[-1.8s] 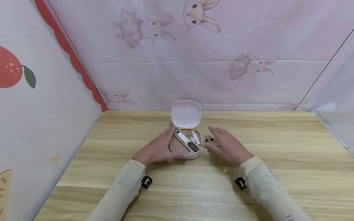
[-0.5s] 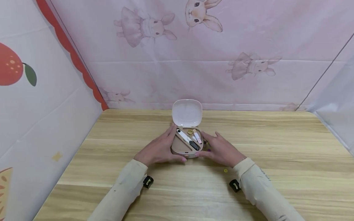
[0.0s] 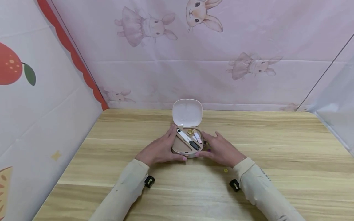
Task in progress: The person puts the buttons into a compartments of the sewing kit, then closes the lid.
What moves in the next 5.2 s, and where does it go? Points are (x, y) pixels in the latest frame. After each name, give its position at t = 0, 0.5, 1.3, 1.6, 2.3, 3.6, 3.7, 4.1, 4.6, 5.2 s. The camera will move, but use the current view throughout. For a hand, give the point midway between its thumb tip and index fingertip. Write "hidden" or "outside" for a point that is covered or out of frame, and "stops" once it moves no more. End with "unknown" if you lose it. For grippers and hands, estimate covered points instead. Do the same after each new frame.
right hand: (194, 142) (194, 142) (207, 130) (218, 130) (225, 139) stops

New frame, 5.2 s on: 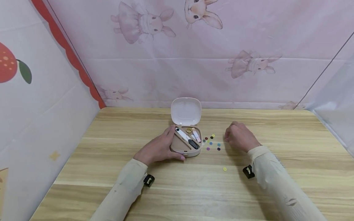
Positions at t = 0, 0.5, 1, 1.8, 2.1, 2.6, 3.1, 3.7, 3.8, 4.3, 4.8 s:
red button: hidden hidden hidden (224, 134) (217, 134) (201, 137) (190, 142) hidden hidden hidden hidden
right hand: (225, 140) (226, 141) (227, 141) (221, 136) (214, 135) (200, 137) (190, 142) (187, 148) stops

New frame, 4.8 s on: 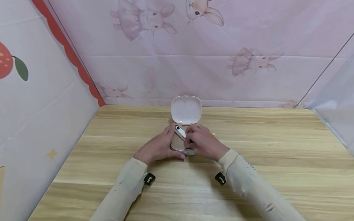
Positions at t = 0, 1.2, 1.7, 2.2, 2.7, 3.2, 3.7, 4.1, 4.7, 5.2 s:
right hand: (186, 147) (188, 143) (198, 136) (209, 134) (215, 137) (217, 139) (216, 143) stops

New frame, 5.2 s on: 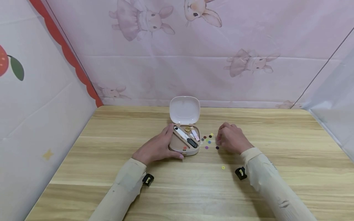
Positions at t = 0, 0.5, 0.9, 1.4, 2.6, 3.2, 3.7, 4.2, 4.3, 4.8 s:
right hand: (216, 143) (216, 143) (216, 143) (217, 143) (216, 141) (207, 138) (200, 141) (193, 140) (191, 140) (186, 143)

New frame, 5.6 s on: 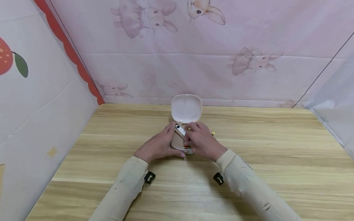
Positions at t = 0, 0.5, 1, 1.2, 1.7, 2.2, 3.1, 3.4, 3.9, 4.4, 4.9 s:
right hand: (184, 144) (183, 144) (183, 145) (183, 145) (183, 145) (183, 145) (186, 140) (191, 136) (201, 134) (212, 137) (216, 141)

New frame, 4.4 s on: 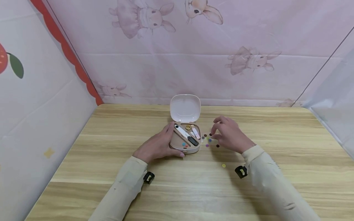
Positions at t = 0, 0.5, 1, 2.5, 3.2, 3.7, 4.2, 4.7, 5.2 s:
black button: (217, 145) (217, 145) (218, 146) hidden hidden hidden hidden hidden (217, 137)
right hand: (210, 137) (215, 141) (215, 144) (216, 143) (217, 144) (217, 143) (217, 143) (217, 142) (216, 138)

